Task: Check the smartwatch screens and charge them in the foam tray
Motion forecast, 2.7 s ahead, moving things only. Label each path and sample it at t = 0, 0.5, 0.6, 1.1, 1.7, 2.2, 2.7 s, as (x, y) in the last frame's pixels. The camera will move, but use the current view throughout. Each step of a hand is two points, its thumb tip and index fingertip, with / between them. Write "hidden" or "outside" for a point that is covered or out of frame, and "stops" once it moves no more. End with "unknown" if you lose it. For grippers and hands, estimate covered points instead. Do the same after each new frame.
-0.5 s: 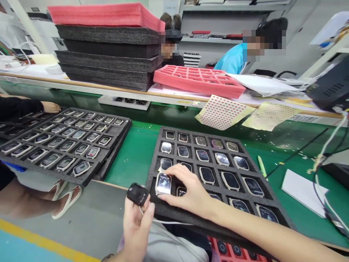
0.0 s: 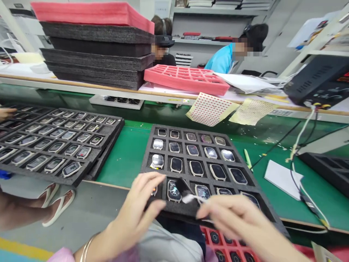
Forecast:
silver smartwatch: (154, 190) (154, 190) (154, 190) (156, 189) (163, 165) (163, 174) (161, 175)
silver smartwatch: (174, 191) (174, 191) (174, 191) (173, 188) (185, 162) (181, 169) (179, 171)
black watch charger with white cable: (183, 188) (249, 176) (260, 174) stops
left hand: (161, 200)/(165, 178) (153, 186)/(153, 184) (155, 183)/(154, 183) (159, 186)/(156, 187) (173, 164)/(169, 154) (169, 177)/(171, 164) (167, 178)/(169, 163)

